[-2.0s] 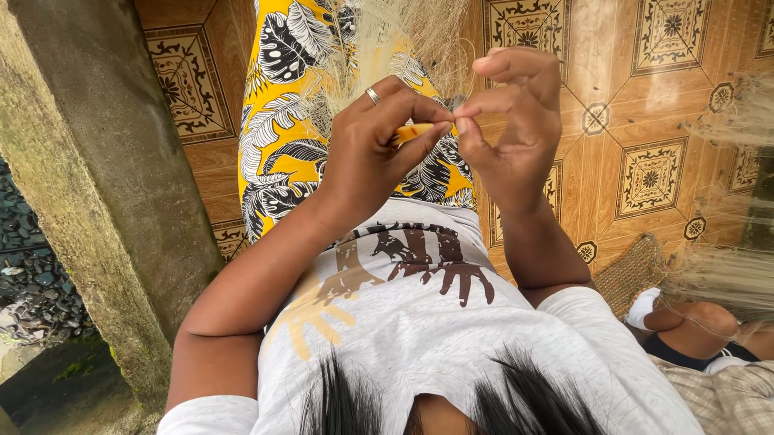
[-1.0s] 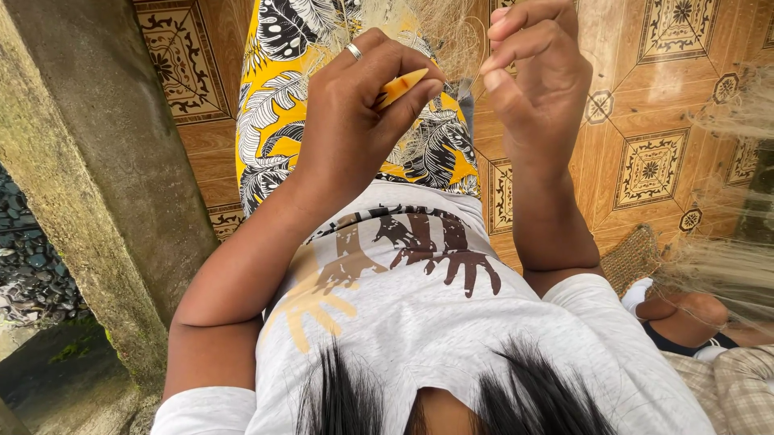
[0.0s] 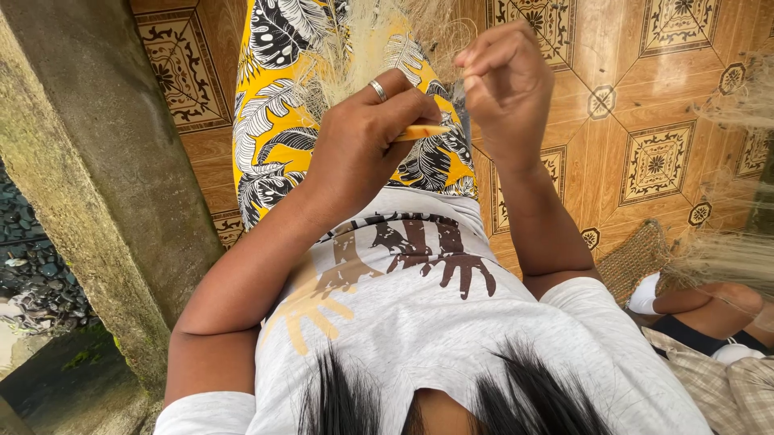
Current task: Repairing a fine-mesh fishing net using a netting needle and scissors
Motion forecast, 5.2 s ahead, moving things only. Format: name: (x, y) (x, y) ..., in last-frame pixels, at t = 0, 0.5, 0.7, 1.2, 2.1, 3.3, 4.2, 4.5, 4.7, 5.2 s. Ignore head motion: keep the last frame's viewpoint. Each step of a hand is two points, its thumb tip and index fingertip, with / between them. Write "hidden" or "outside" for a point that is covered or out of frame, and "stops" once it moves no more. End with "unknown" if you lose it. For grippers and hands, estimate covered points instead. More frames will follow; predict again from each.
orange netting needle: (411, 133) (412, 188) (414, 190) (418, 184) (305, 70) (333, 60) (372, 101) (373, 120) (355, 142) (341, 152)
pale fine-mesh fishing net: (381, 39) (368, 59) (369, 62) (370, 60) (378, 44) (392, 13) (399, 6) outside outside outside
left hand: (417, 128)/(432, 120) (404, 150)/(413, 147) (417, 156)/(412, 162) (414, 150)/(411, 153) (368, 67)/(364, 70) (387, 64)/(377, 74) (416, 103)/(410, 112) (417, 133)/(413, 133) (399, 156)/(397, 153) (389, 150)/(392, 151)
right hand: (467, 75)/(475, 79) (468, 131)/(473, 136) (462, 139)/(467, 142) (461, 144)/(469, 146) (429, 57)/(436, 58) (423, 78)/(420, 60) (430, 76)/(429, 75) (424, 103)/(421, 99) (422, 136)/(420, 129) (431, 137)/(426, 135)

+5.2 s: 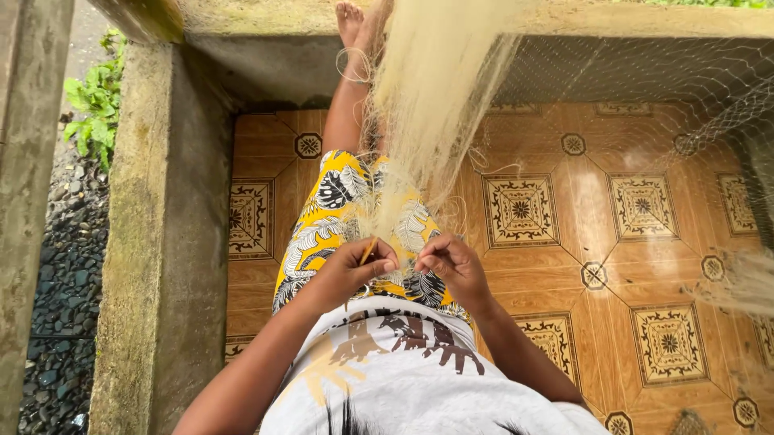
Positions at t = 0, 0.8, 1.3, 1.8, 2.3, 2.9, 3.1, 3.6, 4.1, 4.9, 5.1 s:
orange netting needle: (362, 261) (356, 258) (352, 236) (364, 243) (366, 242) (365, 273) stops
pale fine-mesh fishing net: (429, 97) (437, 101) (426, 120) (418, 135) (428, 121) (438, 65) (443, 53) (440, 63) (442, 60) (443, 63) (434, 72)
left hand: (395, 264)/(397, 265) (387, 262)/(388, 263) (381, 218)/(383, 220) (392, 215)/(396, 216) (393, 217)/(394, 221) (394, 247)/(394, 251) (395, 246)/(395, 248) (394, 245)/(396, 249) (394, 245)/(397, 247) (397, 248)/(399, 251) (398, 256)/(398, 258)
right hand: (424, 258)/(422, 257) (403, 266)/(405, 248) (423, 229)/(424, 212) (429, 224)/(422, 208) (428, 224)/(430, 212) (429, 239)/(423, 240) (429, 241)/(423, 243) (433, 238)/(427, 246) (432, 237)/(428, 245) (430, 242)/(425, 253) (421, 243)/(416, 252)

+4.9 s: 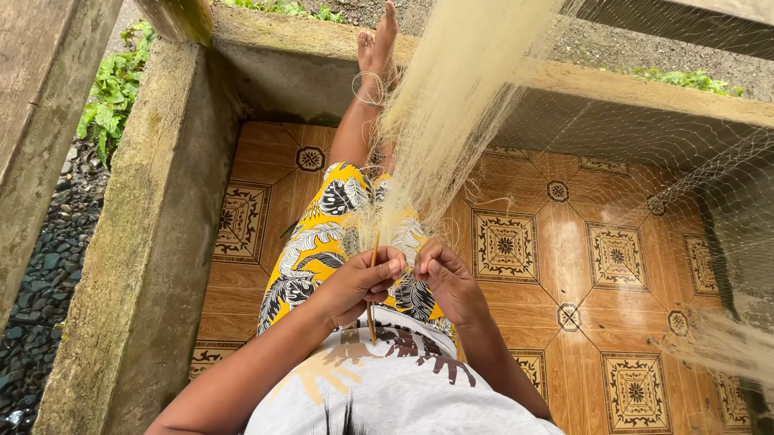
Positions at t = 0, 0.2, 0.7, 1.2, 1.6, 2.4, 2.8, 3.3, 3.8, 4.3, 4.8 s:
orange netting needle: (371, 283) (371, 283) (368, 272) (359, 279) (372, 283) (359, 281) (362, 264) (363, 269) (395, 268) (406, 262) (399, 250)
pale fine-mesh fishing net: (457, 103) (449, 109) (429, 186) (423, 200) (413, 206) (409, 206) (408, 208) (405, 215) (398, 226) (403, 218) (404, 220)
left hand: (401, 262)/(401, 266) (401, 269)/(401, 271) (396, 257)/(399, 258) (390, 277)/(392, 277) (401, 305)/(403, 303) (392, 281)/(394, 280) (393, 270)/(393, 269) (395, 272)/(397, 272) (423, 280)/(422, 277) (431, 271)/(430, 271) (420, 252)/(424, 247)
right hand: (431, 259)/(426, 269) (422, 260)/(417, 268) (431, 245)/(416, 232) (465, 248)/(465, 241) (439, 277)/(430, 277) (466, 274)/(441, 265) (446, 325)/(430, 300) (441, 322)/(438, 318) (476, 285)/(438, 284) (502, 279)/(491, 266) (541, 289)/(488, 250)

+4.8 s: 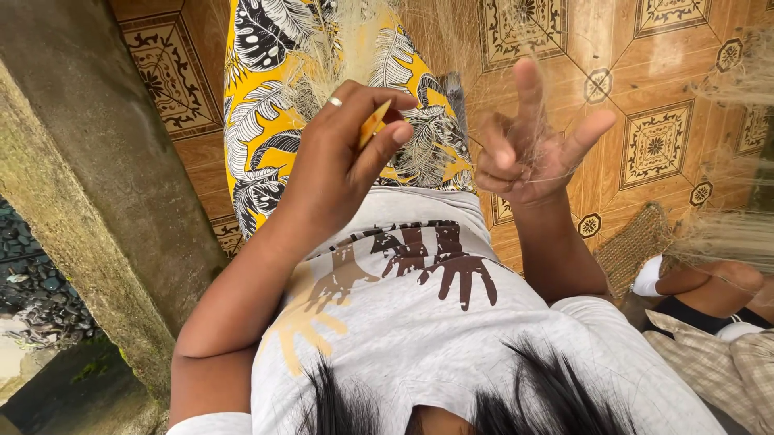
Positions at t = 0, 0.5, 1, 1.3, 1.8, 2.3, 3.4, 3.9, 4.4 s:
orange netting needle: (370, 127) (380, 108) (330, 85) (315, 82) (297, 95) (398, 127) (243, 97) (262, 101) (316, 94)
pale fine-mesh fishing net: (369, 42) (375, 44) (377, 56) (374, 55) (369, 55) (358, 50) (342, 69) (338, 62) (364, 70)
left hand: (408, 126)/(413, 105) (420, 98)/(413, 117) (362, 74)/(350, 98) (347, 71)/(334, 95) (327, 75)/(332, 78) (418, 132)/(432, 114) (272, 74)/(278, 86) (285, 83)/(286, 92) (344, 82)/(353, 65)
right hand: (612, 116)/(523, 66) (561, 126)/(477, 97) (582, 81)/(550, 49) (616, 84)/(570, 29) (607, 93)/(552, 31) (564, 126)/(490, 84) (631, 62)/(577, 87) (487, 110)/(452, 79) (485, 140)/(511, 133)

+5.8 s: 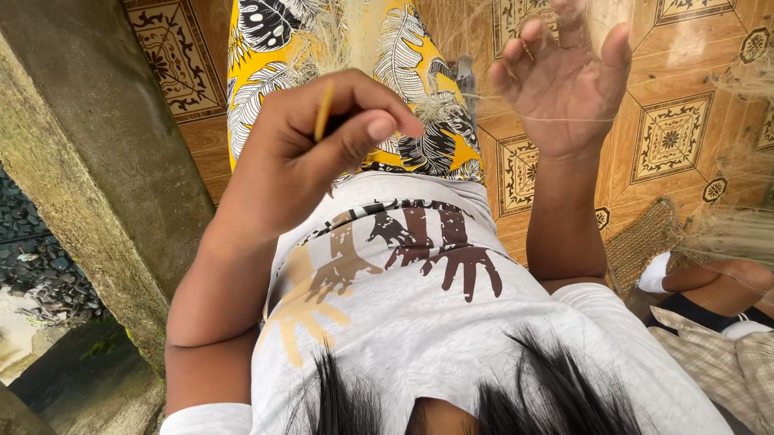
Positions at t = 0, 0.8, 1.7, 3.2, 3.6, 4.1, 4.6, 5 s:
orange netting needle: (322, 121) (241, 127) (275, 169) (303, 177) (332, 188) (296, 237) (496, 235) (519, 256)
pale fine-mesh fishing net: (363, 42) (368, 50) outside (372, 22) (372, 20) (374, 29) (353, 33) (350, 34)
left hand: (393, 119)/(410, 127) (265, 77)/(292, 79) (312, 131)/(349, 124) (351, 151)/(371, 151) (392, 184)/(411, 186) (366, 259)/(393, 255) (474, 222)/(540, 197) (493, 243)/(554, 223)
right hand: (624, 30)/(566, 10) (520, 143)/(498, 124) (571, 85)/(558, 63) (483, 54)/(459, 86) (638, 87)/outside (633, 120)/outside (602, 100)/outside (607, 78)/outside

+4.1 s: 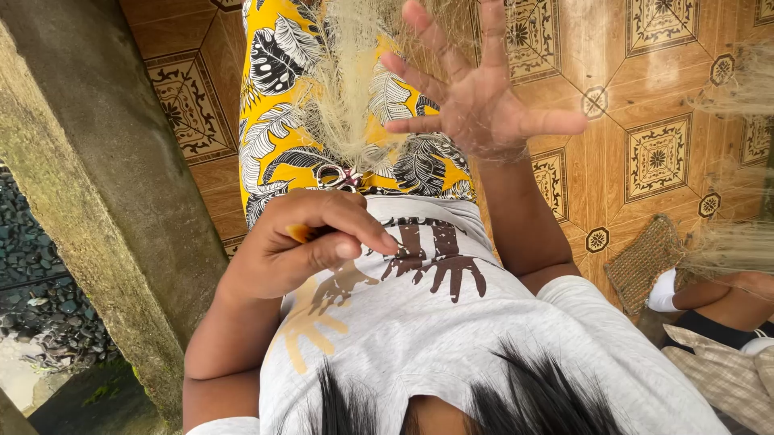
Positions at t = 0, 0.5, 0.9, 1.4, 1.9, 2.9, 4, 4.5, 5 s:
orange netting needle: (299, 232) (479, 235) (503, 255) (434, 216) (398, 183) (346, 119) (335, 132) (333, 128) (342, 146)
pale fine-mesh fishing net: (360, 66) (344, 71) (342, 72) (343, 74) (342, 70) (344, 43) (344, 45) (346, 47) (343, 51)
left hand: (358, 247)/(382, 247) (459, 225)/(513, 198) (479, 245)/(531, 223) (443, 206)/(476, 155) (418, 164)/(417, 82) (396, 127)/(397, 111) (348, 125)/(341, 110) (355, 108)/(344, 108) (359, 119)/(355, 117)
right hand: (587, 128)/(490, 1) (558, 113)/outside (560, 95)/outside (559, 104)/(422, 9) (562, 106)/(420, 14) (492, 189)/(416, 25) (397, 137)/(394, 137) (417, 88)/(411, 91) (432, 112)/(421, 91)

